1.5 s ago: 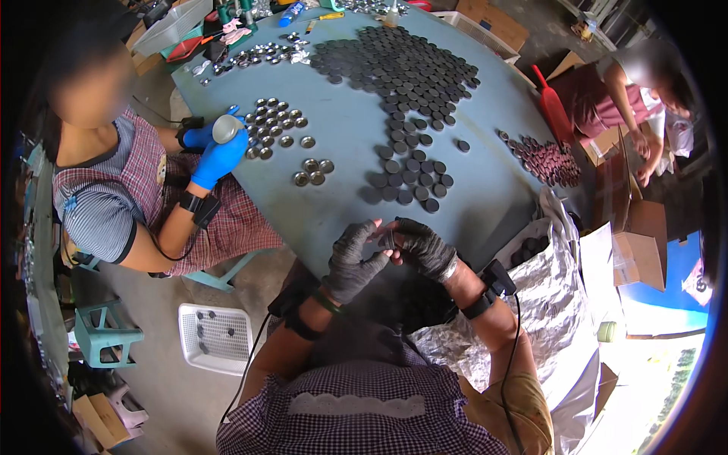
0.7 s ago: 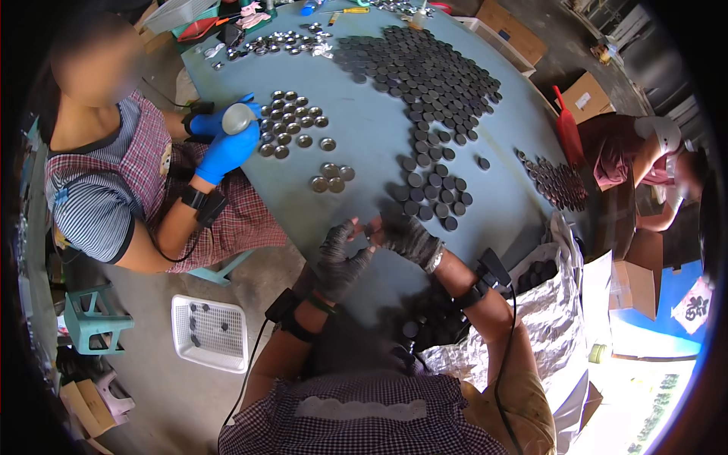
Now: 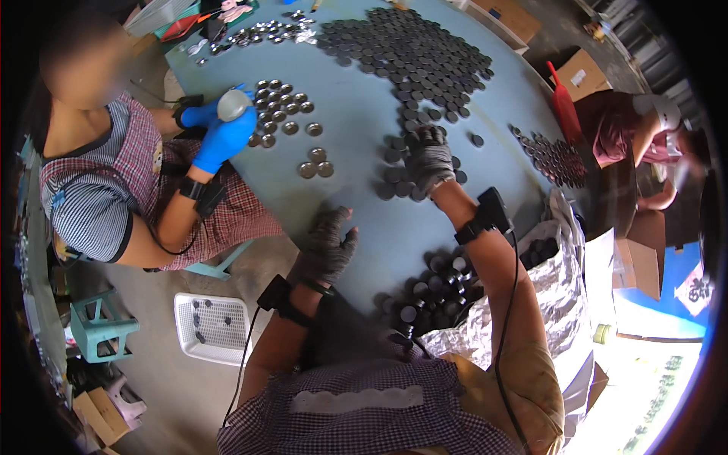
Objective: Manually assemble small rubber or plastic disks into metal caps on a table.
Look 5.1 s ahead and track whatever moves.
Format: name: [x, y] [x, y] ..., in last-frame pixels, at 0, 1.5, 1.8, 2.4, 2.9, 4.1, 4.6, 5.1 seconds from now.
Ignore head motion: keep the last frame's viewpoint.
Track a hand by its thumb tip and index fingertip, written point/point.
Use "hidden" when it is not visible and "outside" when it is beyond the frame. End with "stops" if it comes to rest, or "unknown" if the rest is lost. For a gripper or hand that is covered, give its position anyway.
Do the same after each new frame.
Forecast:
black disk: hidden [362, 214] [329, 167] hidden hidden hidden hidden hidden
left hand: [355, 230]/[350, 212] [361, 231]/[351, 211] [340, 225]/[332, 210] [401, 275]/[411, 259] [412, 284]/[424, 268] [339, 220]/[328, 202] [359, 231]/[355, 215] [430, 282]/[438, 272]
right hand: [405, 157]/[407, 136] [364, 220]/[360, 208] [328, 174]/[333, 165] [422, 205]/[428, 179] [434, 235]/[438, 214] [322, 162]/[325, 152] [399, 168]/[405, 150] [447, 225]/[455, 202]

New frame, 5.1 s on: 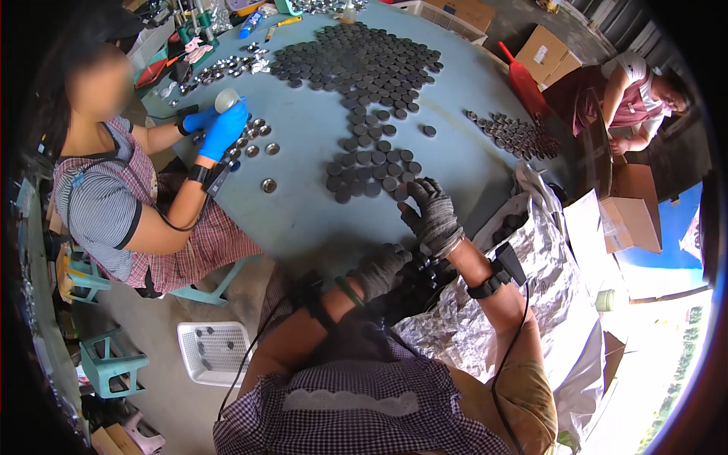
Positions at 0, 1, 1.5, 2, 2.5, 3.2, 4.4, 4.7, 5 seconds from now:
black disk: hidden [360, 235] [335, 225] [276, 189] hidden hidden hidden hidden hidden
black disk: hidden hidden hidden hidden hidden [352, 258] [309, 201] [279, 143] hidden
left hand: [402, 270]/[408, 260] [361, 248]/[356, 228] [338, 240]/[328, 219] [291, 222]/[276, 208] [313, 251]/[308, 236] [353, 268]/[350, 241] [305, 221]/[286, 202] [298, 220]/[286, 204] [298, 216]/[287, 203]
right hand: [402, 209]/[406, 185] [374, 220]/[370, 201] [348, 221]/[345, 205] [282, 197]/[282, 190] [342, 180]/[339, 165] [360, 251]/[357, 235] [307, 208]/[309, 202] [276, 149]/[282, 140] [306, 159]/[306, 155]

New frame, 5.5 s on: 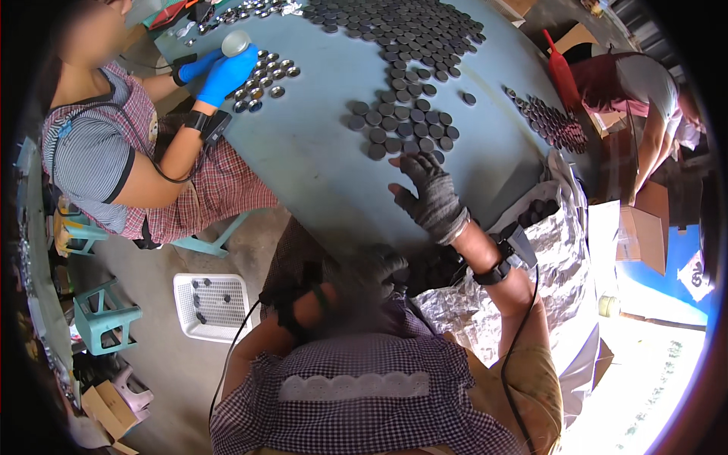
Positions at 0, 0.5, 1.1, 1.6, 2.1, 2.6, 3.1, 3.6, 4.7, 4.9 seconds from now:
black disk: hidden [393, 239] [364, 207] [313, 110] hidden hidden hidden hidden hidden hidden
black disk: hidden hidden hidden hidden hidden hidden hidden [367, 240] [299, 110] [300, 77]
left hand: [395, 282]/[402, 256] [395, 258]/[394, 229] [368, 224]/[354, 200] [320, 169]/[307, 151] [317, 168]/[306, 152] [373, 287]/[375, 268] [387, 287]/[388, 270] [375, 260]/[369, 236] [315, 165]/[302, 150] [318, 170]/[307, 155]
right hand: [395, 189]/[395, 162] [404, 209]/[401, 189] [389, 203]/[381, 187] [310, 119]/[312, 111] [316, 110]/[317, 108] [384, 207]/[382, 181] [390, 236]/[384, 213] [396, 226]/[387, 201] [314, 103]/[317, 101] [303, 77]/[310, 73]

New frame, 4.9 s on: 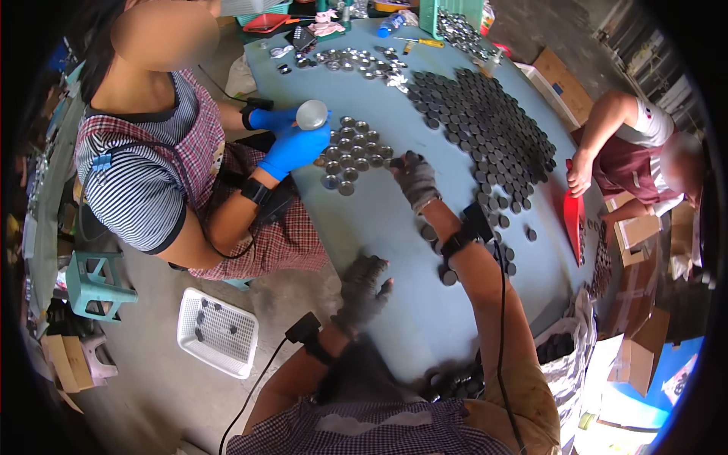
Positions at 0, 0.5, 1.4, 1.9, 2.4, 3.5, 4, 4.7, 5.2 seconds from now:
cluster of black capped disks: [478, 227] [478, 227] [490, 225] [499, 188] [508, 172] [516, 171] stops
left hand: [395, 277]/[391, 261] [393, 272]/[390, 257] [467, 257]/[466, 206] [486, 209]/[480, 164] [488, 192]/[479, 148] [473, 317]/[480, 288] [466, 312]/[475, 284] [463, 310]/[469, 283] [462, 311]/[469, 286]
right hand: [400, 166]/[408, 164] [414, 232]/[417, 217] [478, 262]/[510, 231] [495, 215]/[520, 194] [500, 194]/[526, 179] [542, 316]/[550, 316] [536, 329]/[545, 328] stops

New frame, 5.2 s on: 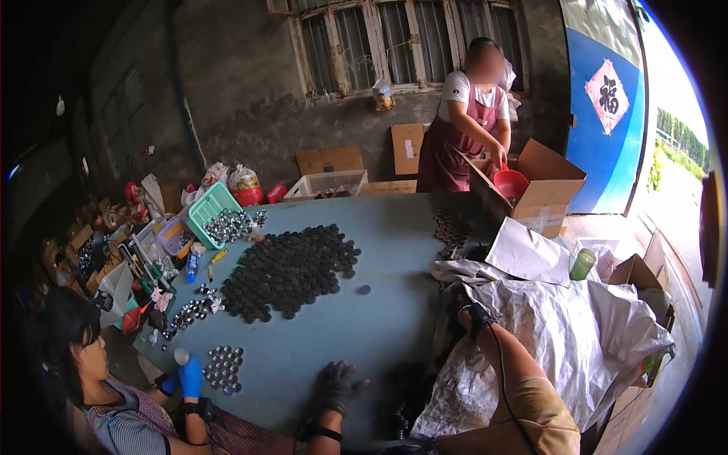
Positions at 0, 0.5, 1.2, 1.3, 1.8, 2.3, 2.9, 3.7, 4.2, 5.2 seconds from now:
bunch of loose black disks: hidden hidden [431, 340] [430, 341] [403, 360] [384, 381] [389, 370] [366, 395] [344, 394] [361, 402]
left hand: [365, 382]/[351, 368] [362, 384]/[349, 370] [363, 384]/[350, 370] [364, 384]/[351, 370] [364, 381]/[351, 367] [360, 379]/[350, 368] [358, 377]/[349, 367] [351, 375]/[345, 366] [317, 393]/[324, 383] [350, 386]/[338, 378]
right hand: [458, 317]/[461, 306] [454, 311]/[453, 300] [449, 344]/[447, 334] [446, 351]/[444, 340] [412, 382]/[408, 367] [385, 395]/[377, 379] [398, 353]/[397, 339] [355, 387]/[344, 373] [352, 373]/[346, 366] [363, 347]/[355, 346]

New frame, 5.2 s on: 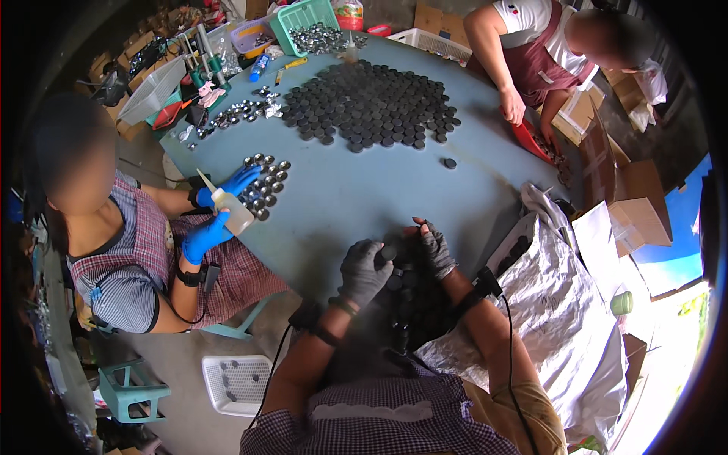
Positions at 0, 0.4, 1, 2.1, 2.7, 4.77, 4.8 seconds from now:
black disk: [388, 253] [391, 247] [375, 258] [358, 263] [382, 221] [433, 165] [433, 165]
left hand: [388, 261]/[381, 246] [393, 250]/[387, 243] [375, 261]/[371, 249] [366, 276]/[359, 259] [343, 275]/[335, 260] [380, 279]/[375, 260] [380, 280]/[374, 261]
right hand: [423, 226]/[413, 218] [400, 242]/[396, 230] [394, 272]/[386, 258] [381, 264]/[376, 252] [386, 228]/[388, 219] [384, 260]/[383, 254] [386, 256]/[383, 251]

